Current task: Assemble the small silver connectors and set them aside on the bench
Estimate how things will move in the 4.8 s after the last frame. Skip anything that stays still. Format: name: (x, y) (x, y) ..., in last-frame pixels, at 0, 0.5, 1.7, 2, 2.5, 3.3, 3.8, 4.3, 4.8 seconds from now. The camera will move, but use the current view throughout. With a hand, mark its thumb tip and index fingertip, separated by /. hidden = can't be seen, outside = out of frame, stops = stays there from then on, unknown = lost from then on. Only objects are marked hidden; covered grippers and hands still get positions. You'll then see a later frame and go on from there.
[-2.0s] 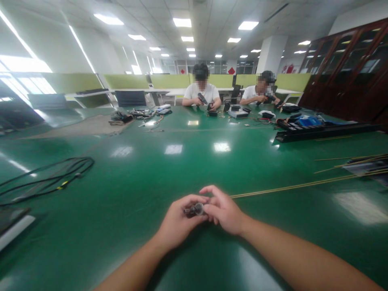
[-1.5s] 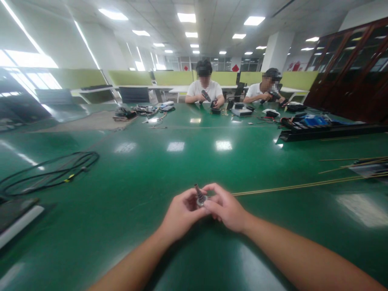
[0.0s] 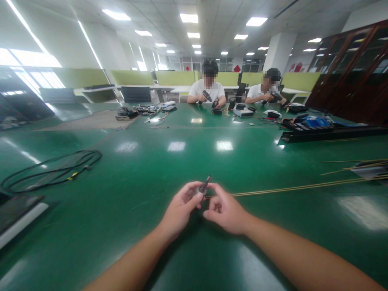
small silver connector with black stem: (201, 191) (199, 193) (201, 198) stops
left hand: (204, 194)/(204, 187) (205, 200)/(199, 189) (204, 202)/(204, 195) stops
right hand: (204, 216)/(203, 189) (204, 216)/(202, 189) (211, 204)/(206, 196) (210, 204)/(206, 199) (208, 204)/(206, 196) (208, 205)/(207, 201) stops

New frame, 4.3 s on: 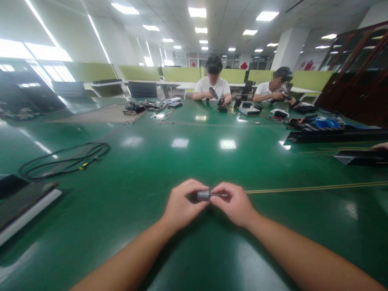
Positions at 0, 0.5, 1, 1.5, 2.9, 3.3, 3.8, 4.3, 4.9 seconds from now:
small silver connector with black stem: (206, 195) (205, 194) (204, 193) (203, 192) (201, 191) (201, 190) (200, 189) stops
left hand: (210, 199)/(210, 192) (208, 199)/(209, 192) (207, 197)/(208, 190) (206, 196)/(207, 189) (204, 193)/(205, 187) (203, 193)/(204, 186) (202, 193)/(203, 185) stops
right hand: (212, 198)/(212, 197) (212, 198)/(213, 197) (213, 196)/(213, 195) (213, 195)/(214, 194) (215, 193)/(215, 191) (216, 192)/(216, 190) stops

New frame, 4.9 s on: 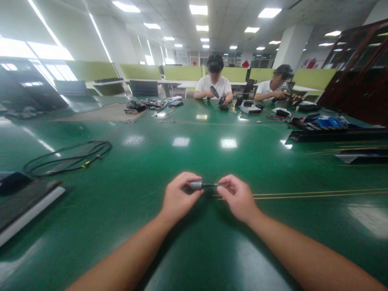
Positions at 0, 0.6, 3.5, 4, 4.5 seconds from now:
small silver connector with black stem: (199, 185) (185, 166) hidden hidden hidden
left hand: (201, 189)/(202, 181) (185, 168)/(185, 164) unknown
right hand: (218, 188)/(218, 187) (217, 188)/(218, 186) (202, 222)/(200, 216) (202, 222)/(200, 216) (208, 209)/(208, 210)

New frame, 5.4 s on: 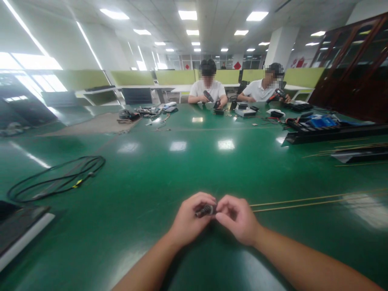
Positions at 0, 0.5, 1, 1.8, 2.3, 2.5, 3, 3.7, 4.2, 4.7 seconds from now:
small silver connector with black stem: (207, 210) (209, 204) (211, 203) (211, 203) (211, 204) (212, 207) (213, 208) (212, 211) (212, 204) (212, 204)
left hand: (215, 213)/(216, 208) (217, 212)/(213, 201) (215, 208)/(216, 198) (213, 208)/(212, 198) (212, 209)/(212, 200) (212, 211)/(213, 205) (211, 213)/(214, 207) (209, 214)/(212, 208) (216, 211)/(214, 201) (215, 210)/(215, 199)
right hand: (216, 215)/(219, 216) (216, 214)/(216, 206) (218, 209)/(219, 195) (219, 208)/(221, 189) (214, 214)/(214, 201) (213, 215)/(215, 204) (215, 217)/(215, 206) (216, 219)/(214, 209) (221, 211)/(219, 196) (222, 209)/(219, 197)

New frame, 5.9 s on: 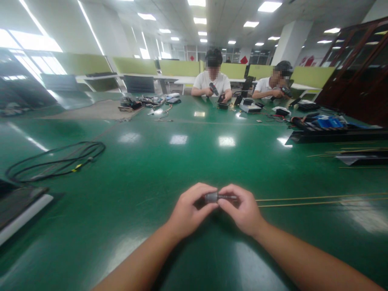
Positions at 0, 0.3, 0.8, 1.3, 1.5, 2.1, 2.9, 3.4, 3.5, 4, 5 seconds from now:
small silver connector with black stem: (213, 197) (213, 197) (213, 197) (212, 196) (213, 196) (211, 195) (209, 192) (208, 191) (208, 191) (206, 190) (204, 188)
left hand: (217, 204)/(218, 193) (217, 204)/(218, 193) (216, 204)/(217, 192) (216, 203)/(216, 191) (215, 202)/(216, 190) (215, 202)/(215, 189) (213, 198)/(213, 187) (211, 196)/(211, 185) (211, 197)/(211, 185) (209, 196)/(209, 184) (208, 194)/(207, 182)
right hand: (220, 201)/(219, 198) (219, 200)/(219, 199) (220, 200)/(219, 198) (219, 199)/(219, 197) (220, 199)/(220, 198) (221, 197)/(221, 197) (223, 194)/(224, 196) (224, 193)/(225, 194) stops

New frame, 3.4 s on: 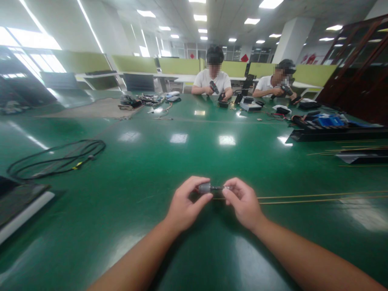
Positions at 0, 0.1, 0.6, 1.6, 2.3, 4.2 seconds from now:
small silver connector with black stem: (207, 188) (207, 188) (205, 187) (204, 186) (192, 172) hidden
left hand: (210, 194)/(210, 182) (211, 194)/(210, 182) (209, 193)/(208, 181) (207, 192)/(206, 179) (194, 176)/(186, 182) (176, 228)/(184, 198)
right hand: (223, 190)/(224, 191) (223, 190)/(224, 191) (223, 189)/(224, 191) (224, 188)/(225, 190) (236, 179)/(231, 193) (215, 200)/(219, 207)

